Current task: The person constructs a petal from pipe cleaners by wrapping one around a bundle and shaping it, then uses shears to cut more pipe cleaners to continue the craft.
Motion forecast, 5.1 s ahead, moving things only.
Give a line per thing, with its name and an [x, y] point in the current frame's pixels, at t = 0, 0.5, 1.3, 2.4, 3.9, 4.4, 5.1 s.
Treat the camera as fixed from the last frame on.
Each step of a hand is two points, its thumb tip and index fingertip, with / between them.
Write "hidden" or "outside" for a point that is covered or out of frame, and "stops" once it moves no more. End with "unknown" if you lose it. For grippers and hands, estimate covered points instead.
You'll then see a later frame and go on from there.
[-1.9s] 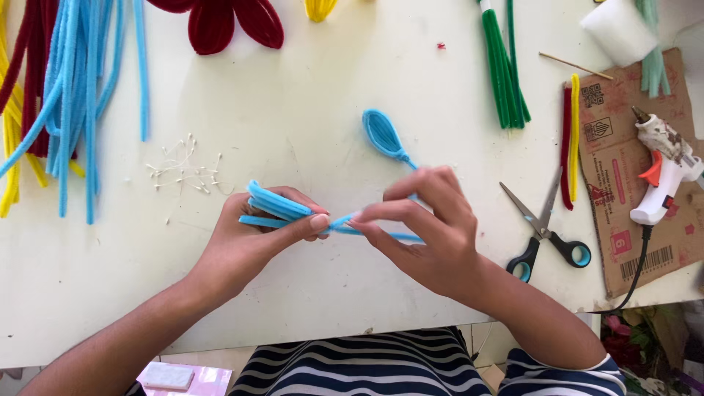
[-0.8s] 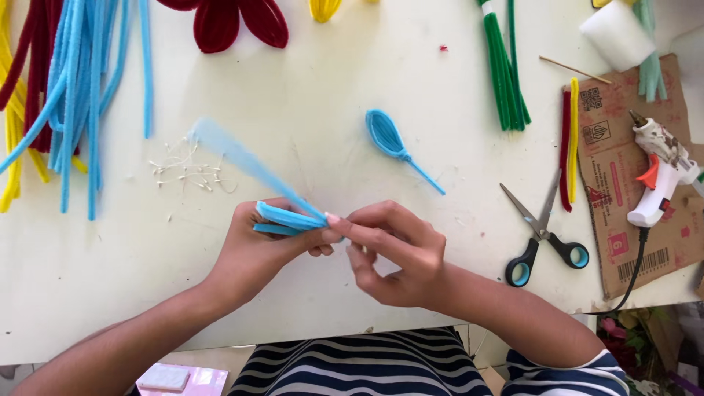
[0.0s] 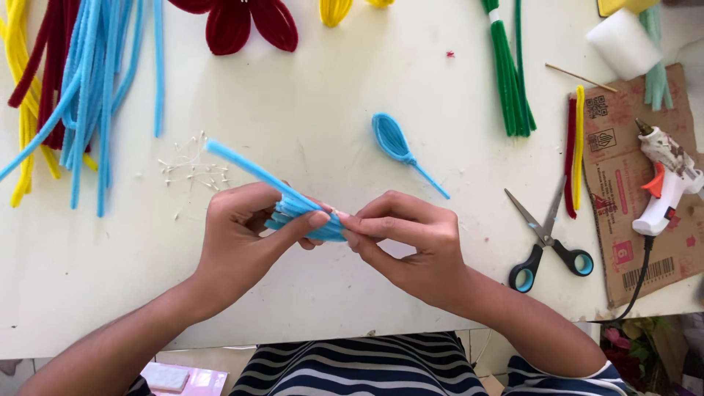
light blue pipe cleaner bundle (petal): [308, 218] [321, 219] [433, 234] [412, 201] [407, 194] [418, 194] [421, 191]
left hand: [324, 222]/[323, 211] [300, 195]/[309, 197] [449, 244]/[440, 259] [431, 203]/[431, 206] [415, 170]/[420, 162] [412, 180]/[433, 160] [418, 212]/[406, 226]
right hand: [350, 234]/[340, 227] [352, 227]/[347, 220] [463, 245]/[469, 218] [437, 210]/[445, 196] [416, 197]/[402, 176] [434, 187]/[423, 161] [433, 186]/[439, 182]

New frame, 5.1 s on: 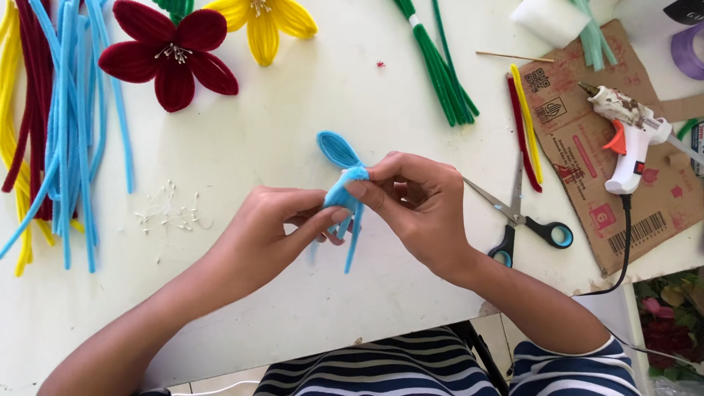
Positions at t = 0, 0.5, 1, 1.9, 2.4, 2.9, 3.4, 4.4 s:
light blue pipe cleaner bundle (petal): [344, 196] [343, 199] [344, 203] [329, 210] [326, 216] [331, 206] [335, 197] [330, 211]
left hand: [343, 215]/[342, 230] [346, 217]/[354, 246] [346, 218]/[341, 255] [328, 212]/[304, 238] [333, 229]/[336, 228] [327, 219]/[328, 223] [326, 215]/[325, 220] [347, 225]/[352, 226]
right hand: [353, 189]/[359, 184] [352, 191]/[345, 164] [339, 222]/[336, 174] [336, 202]/[336, 190] [335, 208]/[334, 196] [334, 217]/[324, 186] [343, 206]/[334, 184] [325, 216]/[311, 207]

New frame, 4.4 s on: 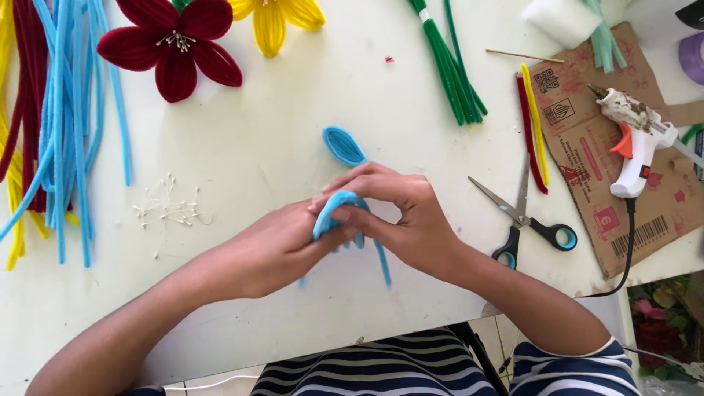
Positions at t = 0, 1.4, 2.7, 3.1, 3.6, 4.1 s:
left hand: [356, 224]/[359, 225] [332, 189]/[325, 195] [335, 200]/[311, 204] [338, 205]/[308, 209] [341, 210]/[317, 208] [343, 218]/[317, 219]
right hand: [335, 214]/[321, 205] [348, 210]/[345, 207] [330, 238]/[336, 203] [352, 226]/[334, 198] [343, 225]/[328, 203] [340, 219]/[335, 211]

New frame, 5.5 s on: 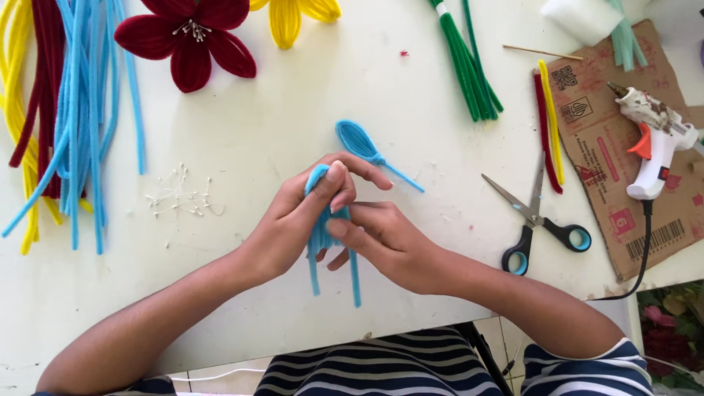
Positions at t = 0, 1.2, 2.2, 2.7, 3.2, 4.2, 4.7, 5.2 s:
light blue pipe cleaner bundle (petal): [321, 215] [345, 252] [336, 222] [338, 242] [341, 255] [342, 251] [323, 243] [347, 302]
left hand: [336, 164]/[337, 212] [338, 251]/[321, 274] [337, 221]/[344, 242] [346, 233]/[359, 259] [348, 246]/[340, 284] [346, 235]/[364, 271] [334, 228]/[333, 265] [342, 307]/[318, 333]
right hand: [334, 224]/[315, 235] [362, 250]/[393, 266] [344, 222]/[340, 213] [345, 234]/[338, 222] [342, 252]/[333, 229] [339, 239]/[350, 237] [352, 233]/[359, 210] [339, 303]/[341, 284]

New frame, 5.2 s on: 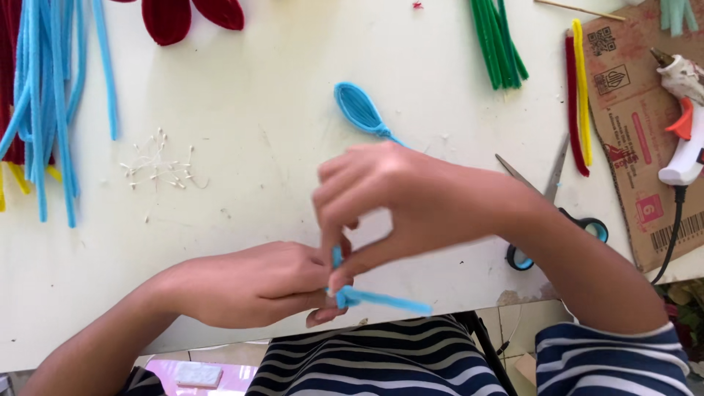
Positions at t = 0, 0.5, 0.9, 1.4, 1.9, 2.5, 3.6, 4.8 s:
light blue pipe cleaner bundle (petal): [343, 291] [286, 216] [281, 195] [292, 195] [288, 234] [278, 239] [265, 205] [283, 174]
left hand: [337, 296]/[311, 323] [284, 223]/[285, 261] [284, 200]/[294, 226] [292, 198]/[295, 221] [299, 234]/[304, 259] [309, 244]/[311, 256] [281, 201]/[280, 229] [261, 164]/[267, 189]
right hand: [333, 295]/[337, 273] [311, 190]/[307, 182] [323, 202]/[313, 189] [315, 232]/[332, 214] [309, 222]/[313, 217] [313, 229]/[320, 227] [282, 214]/[329, 218] [318, 190]/[298, 189]

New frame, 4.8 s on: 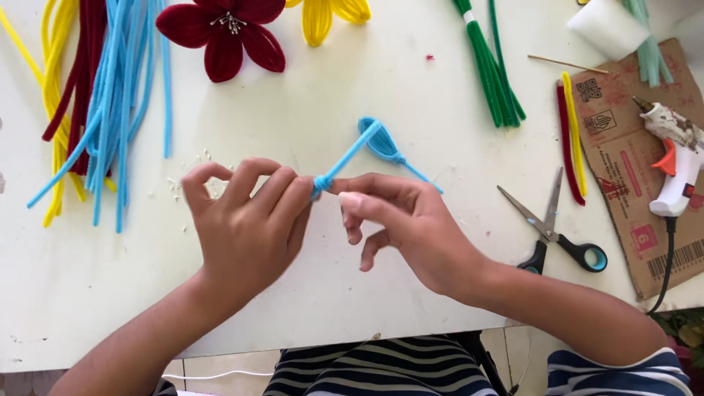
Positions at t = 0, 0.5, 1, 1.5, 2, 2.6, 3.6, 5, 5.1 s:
light blue pipe cleaner bundle (petal): [317, 186] [306, 225] [305, 242] [308, 244] [332, 188] [351, 222] [341, 226] [365, 221] [367, 218]
left hand: [300, 176]/[302, 199] [332, 209]/[322, 243] [337, 233]/[316, 260] [342, 240]/[323, 276] [331, 200]/[339, 191] [358, 232]/[371, 234] [347, 224]/[346, 213] [339, 232]/[350, 223] [344, 222]/[357, 188]
right hand: [346, 200]/[327, 200] [358, 214]/[337, 199] [358, 223]/[345, 217] [349, 235]/[345, 233] [350, 229]/[358, 221] [359, 214]/[363, 205] [364, 208]/[365, 200] [373, 218]/[370, 204] [377, 221]/[374, 209]

